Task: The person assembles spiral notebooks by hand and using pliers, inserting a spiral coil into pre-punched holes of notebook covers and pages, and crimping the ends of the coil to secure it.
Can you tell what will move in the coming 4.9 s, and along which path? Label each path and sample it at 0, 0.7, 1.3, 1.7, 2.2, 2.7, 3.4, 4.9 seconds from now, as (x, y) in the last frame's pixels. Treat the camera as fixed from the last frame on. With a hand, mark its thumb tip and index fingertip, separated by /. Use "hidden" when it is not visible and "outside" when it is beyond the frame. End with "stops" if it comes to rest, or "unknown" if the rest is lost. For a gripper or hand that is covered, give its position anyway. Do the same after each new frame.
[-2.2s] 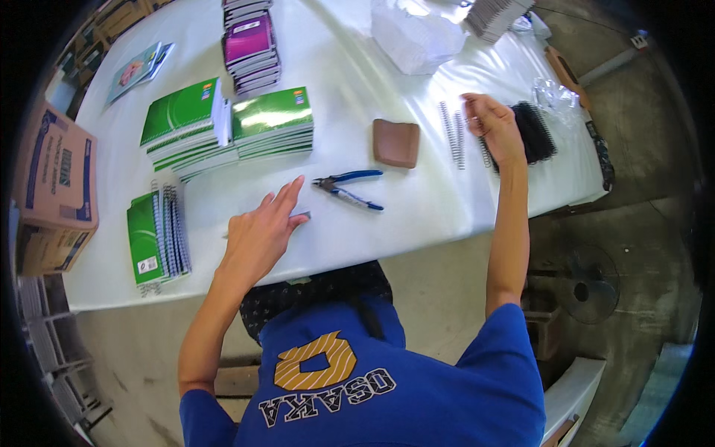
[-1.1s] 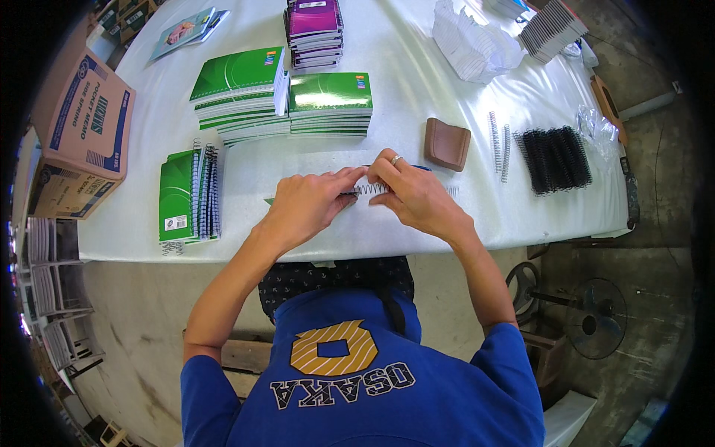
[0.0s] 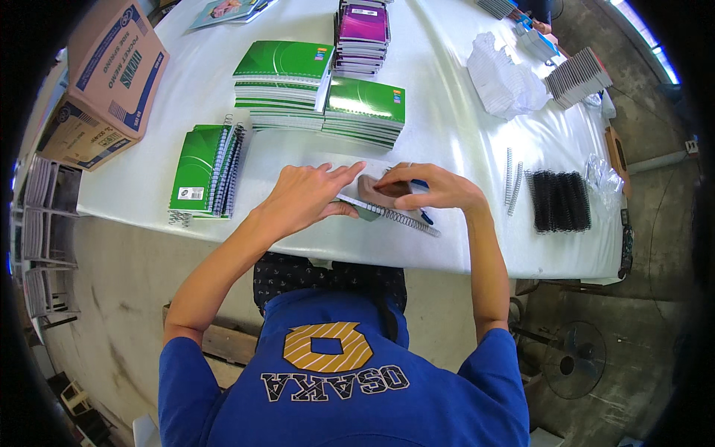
blue-handled pliers: (420, 201) (420, 201) (420, 201) (420, 201) (420, 201) (420, 186) (355, 214) (395, 180)
brown rubber pad: (382, 192) (380, 184) (370, 182) (358, 178) (381, 168) (455, 207) stops
green notebook: (352, 206) (350, 198) (350, 198) (354, 198) (350, 202) (354, 193) (341, 168) (198, 169)
black spiral coil: (397, 217) (395, 207) (371, 200) (363, 196) (357, 199) (359, 172) (350, 168) (220, 173)
left hand: (352, 216)/(365, 159) (341, 201)/(353, 138) (348, 201)/(319, 126) (347, 204)/(320, 127) (332, 192)/(322, 139) (340, 195)/(348, 163) (324, 195)/(334, 147) (196, 143)/(190, 106)
right hand: (405, 211)/(383, 192) (403, 195)/(385, 181) (392, 189)/(377, 179) (391, 185)/(366, 176) (395, 183)/(383, 162) (414, 200)/(418, 181) (357, 228)/(351, 204) (407, 99)/(416, 107)

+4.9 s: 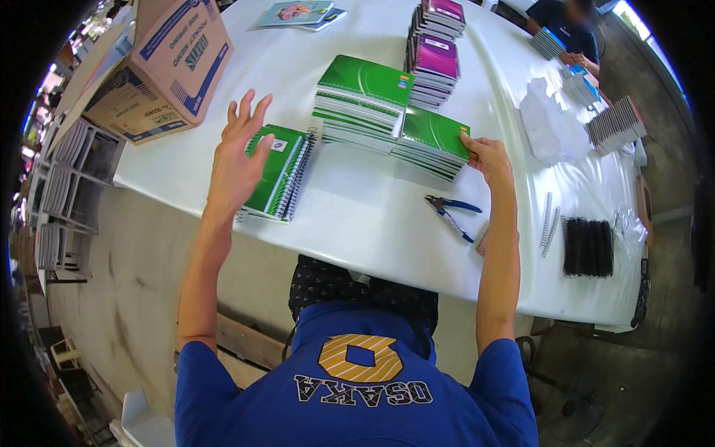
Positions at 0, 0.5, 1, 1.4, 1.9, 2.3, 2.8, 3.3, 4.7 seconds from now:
brown rubber pad: (483, 242) (483, 242) (483, 242) (483, 242) (483, 242) (483, 242) (491, 241) (500, 237) (444, 214)
green notebook: (436, 132) (418, 178) (410, 219) (413, 222) (412, 224) (405, 223) (400, 240) (400, 246) (414, 222)
black spiral coil: (552, 231) (552, 231) (552, 206) (472, 222) (464, 231) (465, 232) (458, 254) (451, 270) (446, 230)
left hand: (267, 140)/(266, 102) (410, 173)/(414, 167) (410, 224)/(424, 199) (416, 225)/(426, 199) (416, 225)/(423, 200) (421, 232)/(445, 207) (413, 257)/(430, 243) (411, 265)/(435, 250) (402, 226)/(417, 150)
right hand: (467, 132)/(474, 140) (431, 209)/(429, 204) (548, 202)/(552, 194) (454, 221)/(453, 208) (450, 236)/(445, 226) (450, 237)/(453, 222) (481, 243)/(487, 221) (498, 262)/(502, 238) (475, 233)/(433, 204)

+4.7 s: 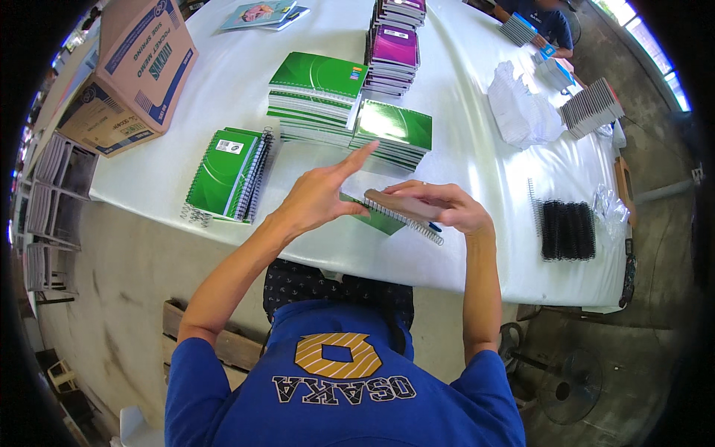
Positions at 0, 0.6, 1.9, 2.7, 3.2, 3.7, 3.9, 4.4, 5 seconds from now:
blue-handled pliers: (432, 227) (432, 227) (371, 221) (416, 203) (427, 205) stops
brown rubber pad: (402, 205) (386, 198) (482, 202) stops
green notebook: (373, 216) (367, 212) (342, 176) (246, 145) (220, 169) stops
green notebook: (394, 124) (394, 124) (394, 124) (394, 124) (399, 122) (359, 212) (368, 216) (366, 221) (368, 214)
black spiral coil: (402, 220) (384, 213) (347, 177) (254, 158) (244, 174) stops
black spiral coil: (534, 207) (534, 207) (534, 207) (534, 207) (534, 207) (534, 207) (534, 207) (533, 195) (428, 216)
left hand: (363, 221)/(372, 142) (362, 216)/(340, 139) (340, 201)/(342, 164) (254, 196)/(256, 150) (272, 221)/(273, 167) (348, 214)/(324, 154) (373, 214)/(359, 150) (380, 226)/(400, 200) (387, 219)/(400, 188)
right hand: (433, 221)/(391, 196) (415, 212)/(380, 190) (371, 239)/(369, 209) (422, 210)/(422, 195) (422, 126)/(429, 134) (374, 220)/(382, 210) (372, 224)/(377, 211) (530, 193)/(537, 193) (412, 220)/(409, 207)

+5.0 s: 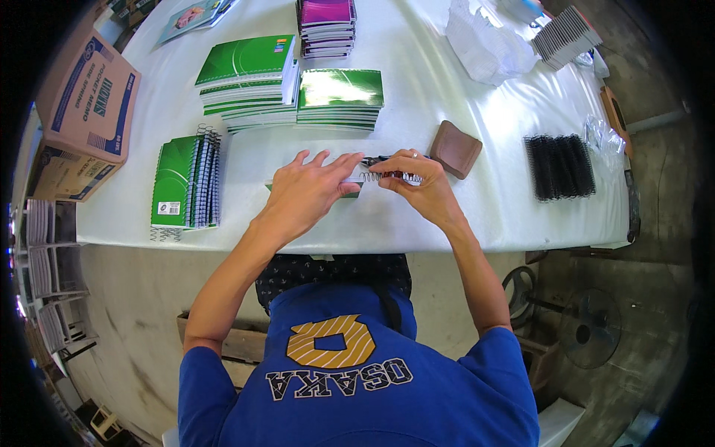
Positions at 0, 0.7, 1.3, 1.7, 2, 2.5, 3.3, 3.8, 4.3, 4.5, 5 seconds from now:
brown rubber pad: (455, 150) (455, 150) (401, 173) (375, 204) (358, 199) (354, 186) (388, 148) (399, 148) (359, 186) (355, 181) (348, 172)
green notebook: (330, 188) (324, 187) (338, 214) (335, 210) (331, 208) (332, 203) (343, 193) (338, 199) (330, 201) (328, 197) (333, 192)
black spiral coil: (391, 177) (373, 186) (392, 225) (392, 238) (371, 224) (381, 232) (367, 190) (379, 189) (380, 212) (375, 210) (359, 191)
left hand: (352, 189)/(360, 152) (356, 195)/(373, 164) (351, 224)/(362, 168) (345, 220)/(348, 144) (340, 213)/(340, 143) (331, 211)/(330, 157) (338, 194)/(349, 162) (341, 198)/(354, 173) (332, 206)/(340, 154) (330, 203)/(335, 148) (329, 196)/(309, 122)
right hand: (381, 184)/(374, 170) (379, 191)/(381, 177) (427, 199)/(406, 166) (403, 222)/(367, 190) (395, 205)/(362, 177) (387, 209)/(361, 185) (374, 176)/(378, 158) (362, 193)/(369, 179) (378, 197)/(364, 179) (374, 187)/(353, 169) (378, 175)/(349, 162)

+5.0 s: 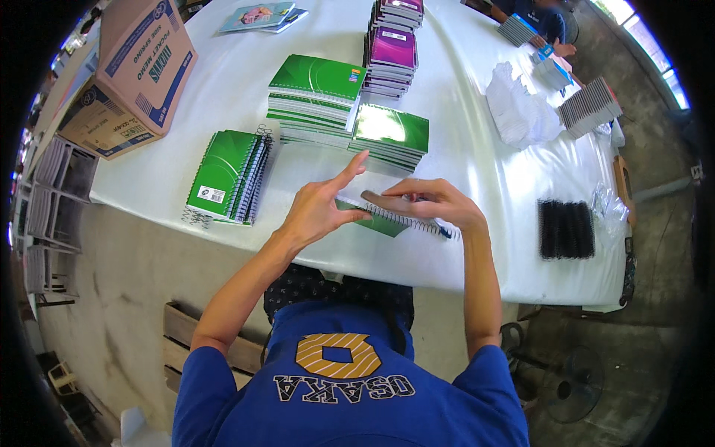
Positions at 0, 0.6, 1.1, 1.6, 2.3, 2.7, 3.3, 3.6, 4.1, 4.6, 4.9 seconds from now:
blue-handled pliers: (442, 231) (442, 231) (442, 231) (442, 231) (374, 229) (398, 218) (432, 202) stops
brown rubber pad: (393, 205) (385, 195) (377, 202) (468, 179) (472, 186) stops
green notebook: (374, 219) (370, 221) (373, 221) (377, 214) (354, 181) (339, 177) (231, 146) (215, 172) (209, 169) stops
green notebook: (391, 127) (391, 127) (391, 127) (391, 127) (391, 127) (391, 127) (391, 127) (391, 127) (406, 128) (354, 216) (371, 222)
black spiral coil: (411, 222) (394, 219) (388, 218) (381, 207) (362, 187) (345, 186) (204, 145) (235, 173) stops
left hand: (365, 222)/(363, 151) (363, 220)/(345, 153) (361, 221)/(345, 156) (355, 219)/(363, 191) (352, 214)/(352, 184) (319, 205)/(330, 172) (166, 154)/(195, 98) (210, 157)/(213, 128) (275, 161)/(279, 108) (349, 217)/(304, 155) (384, 235)/(397, 187)
right hand: (420, 212)/(391, 196) (408, 210)/(387, 192) (388, 215)/(374, 196) (456, 197)/(461, 180) (367, 245)/(367, 219) (396, 224)/(388, 206) (239, 193)/(235, 127) (262, 180)/(249, 165) (425, 133)/(433, 141) (362, 227)/(369, 215) (375, 232)/(374, 215)

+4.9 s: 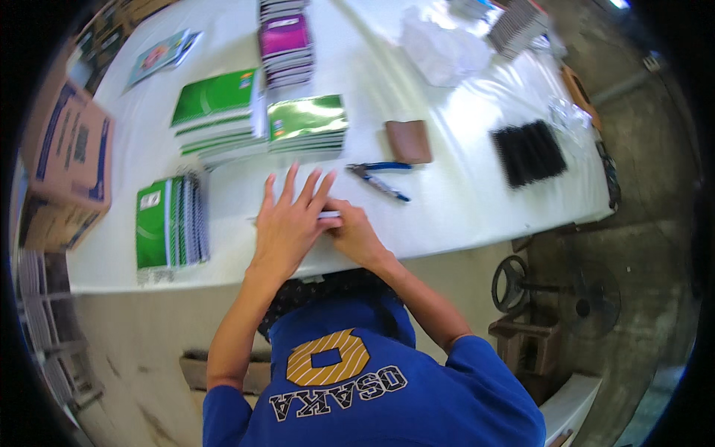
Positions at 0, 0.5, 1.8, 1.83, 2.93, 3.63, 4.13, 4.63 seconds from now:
brown rubber pad: (409, 142) (409, 142) (409, 142) (409, 142) (388, 153) (345, 208) (336, 191) (325, 183)
green notebook: (318, 216) (299, 225) (306, 213) (306, 213) (319, 233) (322, 219) (324, 205) (313, 204)
black spiral coil: hidden hidden (365, 193) (364, 194) (369, 234) (373, 222) (365, 205) (340, 208)
left hand: (333, 225)/(327, 173) (329, 226)/(332, 183) (330, 211)/(332, 173) (330, 211)/(333, 172) (330, 239)/(335, 177) (321, 226)/(318, 158) (322, 214)/(318, 156) (309, 213)/(291, 140)
right hand: (326, 224)/(318, 208) (501, 147)/(505, 145) (366, 199)/(354, 190) (366, 200)/(354, 191) (407, 166)/(391, 149) (385, 209)/(338, 196) (359, 198)/(332, 180) (343, 191)/(319, 176)

